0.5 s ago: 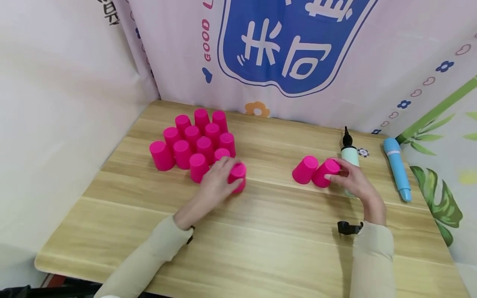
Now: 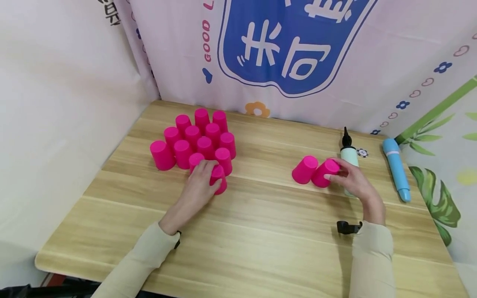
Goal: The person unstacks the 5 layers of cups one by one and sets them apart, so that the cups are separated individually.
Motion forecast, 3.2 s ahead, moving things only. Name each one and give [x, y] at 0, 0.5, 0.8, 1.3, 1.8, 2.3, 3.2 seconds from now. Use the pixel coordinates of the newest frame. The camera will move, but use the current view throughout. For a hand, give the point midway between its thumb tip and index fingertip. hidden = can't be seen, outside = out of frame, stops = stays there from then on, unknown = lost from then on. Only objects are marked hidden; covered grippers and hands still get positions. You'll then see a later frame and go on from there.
pink plastic cup: [305, 170] [305, 170] [305, 170] [301, 171] [270, 174] [171, 167] [175, 171]
pink plastic cup: [325, 173] [325, 173] [325, 173] [325, 173] [324, 173] [323, 173] [306, 164]
left hand: [213, 174] [272, 167] [303, 163] [297, 165] [266, 171] [170, 160] [167, 163]
right hand: [320, 167] [320, 166] [320, 167] [320, 167] [320, 167] [320, 167] [299, 159]

